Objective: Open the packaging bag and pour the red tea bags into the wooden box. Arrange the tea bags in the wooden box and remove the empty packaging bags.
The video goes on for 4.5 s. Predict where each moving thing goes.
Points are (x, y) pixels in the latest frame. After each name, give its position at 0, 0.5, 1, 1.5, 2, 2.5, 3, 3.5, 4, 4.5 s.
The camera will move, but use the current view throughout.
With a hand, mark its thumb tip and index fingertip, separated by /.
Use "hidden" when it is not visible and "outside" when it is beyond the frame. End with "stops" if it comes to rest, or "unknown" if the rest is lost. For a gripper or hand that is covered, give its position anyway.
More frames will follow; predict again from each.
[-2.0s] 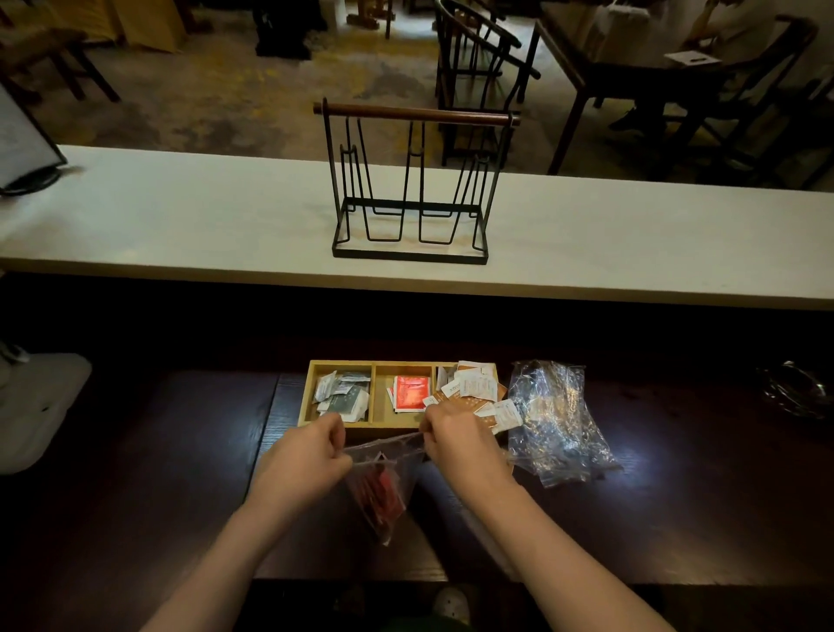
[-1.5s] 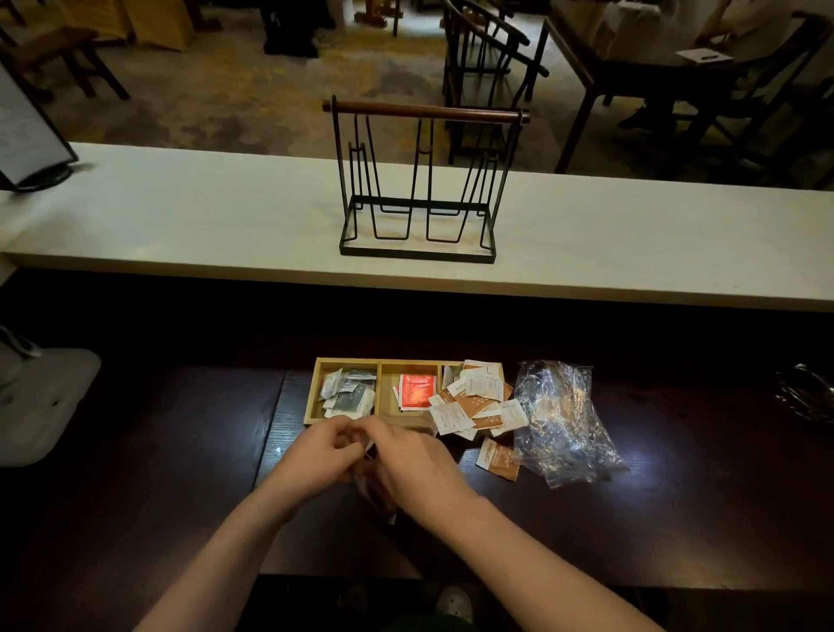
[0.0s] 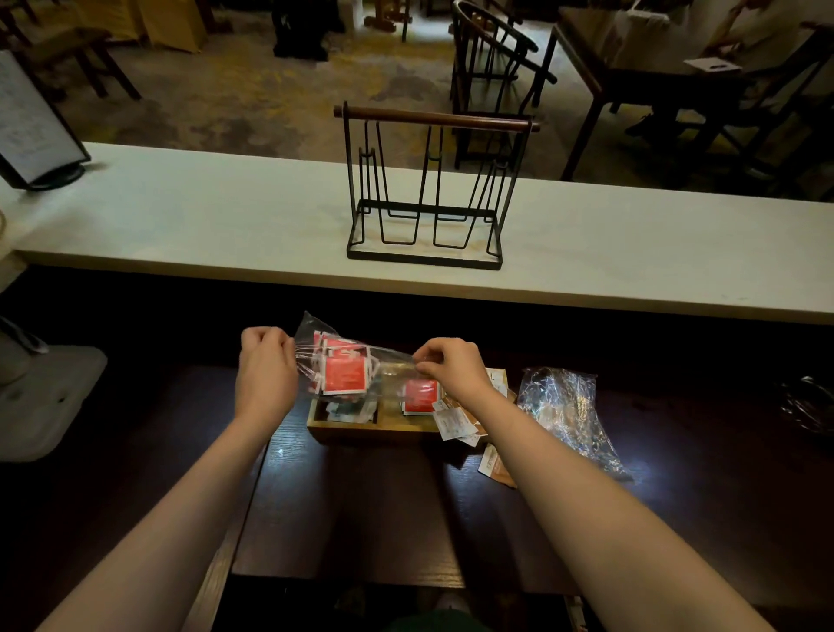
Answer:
clear zip packaging bag: (354, 364) (362, 358) (382, 360) (393, 366) (396, 349) (561, 386) (571, 423) (573, 411) stops
bunch of red tea bags: (341, 366) (392, 386) (408, 391) (407, 399) (417, 400) (417, 400) (430, 388) (418, 387) (401, 381) (415, 388)
left hand: (287, 338)/(288, 344) (306, 314)/(305, 321) (353, 304)/(352, 316) (387, 309)/(382, 324) (349, 303)/(350, 316) (406, 410)/(400, 386) (429, 408)/(413, 373) (431, 413)/(421, 378) (417, 411)/(406, 372) (420, 414)/(412, 368)
right hand: (417, 365)/(412, 359) (420, 366)/(417, 361) (429, 372)/(424, 364) (428, 373)/(421, 364) (464, 358)/(461, 359) (625, 399)/(624, 396) (630, 457)/(635, 432) (462, 388)/(457, 359) (422, 384)/(415, 365) (506, 382)/(493, 363)

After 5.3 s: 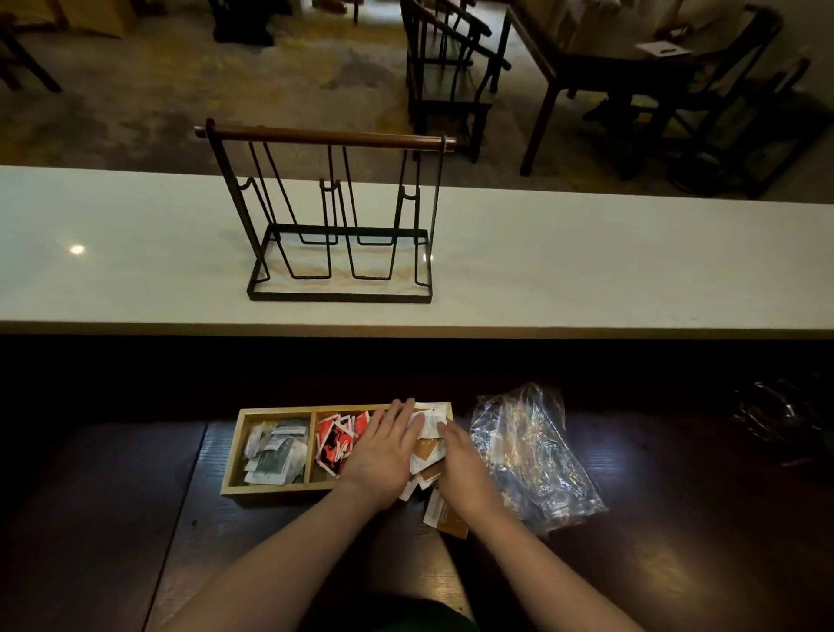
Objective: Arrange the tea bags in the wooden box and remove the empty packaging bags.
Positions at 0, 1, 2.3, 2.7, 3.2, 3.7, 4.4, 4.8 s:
clear zip packaging bag: (524, 450) (537, 454) (553, 457) stops
bunch of red tea bags: (340, 440) (340, 440) (340, 440) (340, 440) (340, 440) (340, 440) (365, 432) (360, 435)
pile of white and orange tea bags: (427, 447) (432, 440) (433, 436) (432, 440) (434, 444) (416, 446) (421, 432) (417, 432)
orange and white tea bag: (444, 516) (444, 516) (446, 514) (443, 518) (447, 400) hidden hidden hidden
left hand: (411, 455)/(419, 404) (435, 483)/(435, 458) (442, 464)/(438, 434) (440, 472)/(445, 435) (438, 463)/(430, 409) (413, 485)/(405, 434) (369, 442)/(364, 404) (387, 466)/(367, 423)
right hand: (444, 465)/(439, 419) (541, 447)/(528, 428) (441, 516)/(447, 496) (457, 522)/(453, 495) (455, 408)/(444, 398) (423, 417)/(414, 402) (380, 443)/(383, 401) (390, 450)/(386, 416)

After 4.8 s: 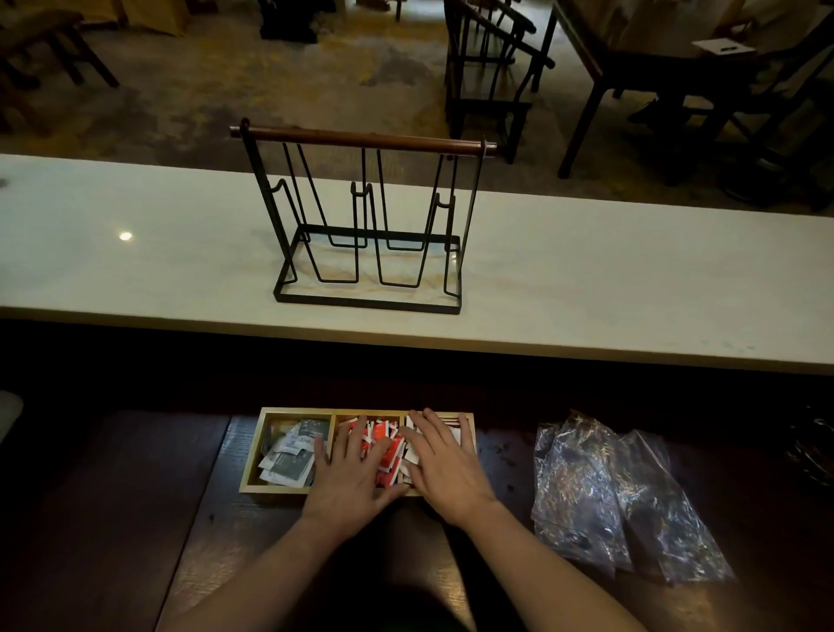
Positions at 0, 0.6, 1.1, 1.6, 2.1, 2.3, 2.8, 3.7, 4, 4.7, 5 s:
clear zip packaging bag: (577, 493) (577, 493) (577, 493) (557, 483) (511, 502) (509, 499) (496, 469) (482, 482) (483, 489) (441, 492) (445, 530)
crinkled clear plastic bags: (665, 508) (665, 508) (665, 508) (601, 483) (520, 512) (519, 509) (528, 481) (487, 490) (488, 497) (446, 498) (448, 535)
left hand: (403, 479)/(385, 431) (374, 458)/(362, 424) (308, 453)/(293, 427) (327, 466)/(311, 433) (328, 465)/(312, 431) (328, 463)/(311, 431) (402, 420)/(395, 387) (434, 410)/(447, 366) (467, 411)/(469, 421) (422, 412)/(428, 451) (429, 436)/(442, 473)
right hand: (408, 462)/(405, 426) (402, 462)/(405, 414) (546, 438)/(549, 416) (589, 465)/(625, 471) (497, 461)/(547, 456) (500, 452)/(516, 460) (507, 422)/(511, 395) (484, 395)/(495, 372) (458, 400)/(493, 371) (474, 415)/(496, 355) (446, 400)/(459, 384)

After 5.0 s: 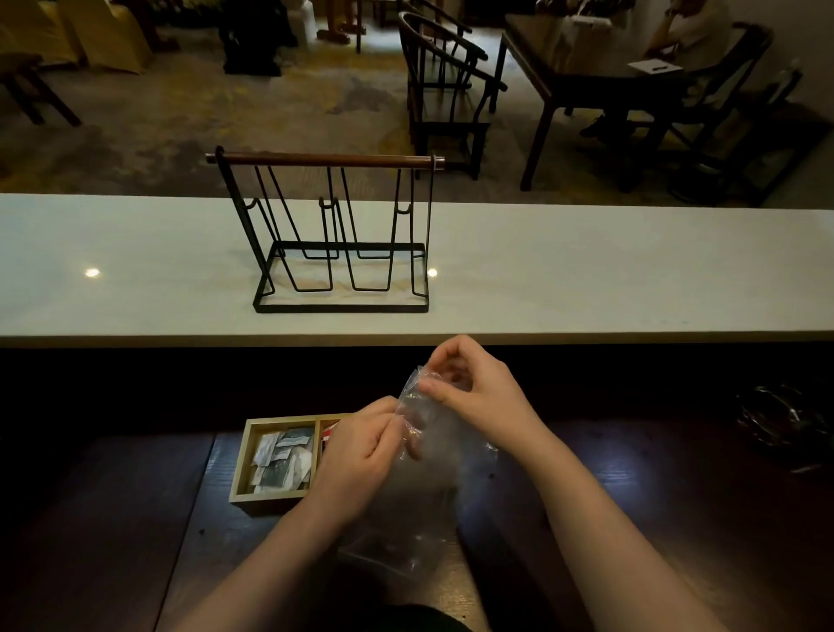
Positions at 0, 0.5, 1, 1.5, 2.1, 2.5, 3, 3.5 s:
clear zip packaging bag: (414, 473) (422, 487) (394, 430) (402, 458) (354, 389) (491, 433) (683, 630) outside
crinkled clear plastic bags: (417, 477) (427, 491) (393, 433) (400, 458) (350, 390) (490, 432) outside outside
left hand: (403, 415)/(419, 450) (414, 442)/(422, 432) (360, 407)/(363, 413) (340, 423)/(363, 421) (347, 429)/(350, 417) (423, 481)/(420, 450) (602, 570)/(614, 556) (699, 615)/(715, 600)
right hand: (417, 383)/(428, 367) (427, 357)/(432, 331) (417, 421)/(404, 419) (446, 437)/(458, 450) (369, 456)/(381, 405) (464, 467)/(456, 467) outside outside

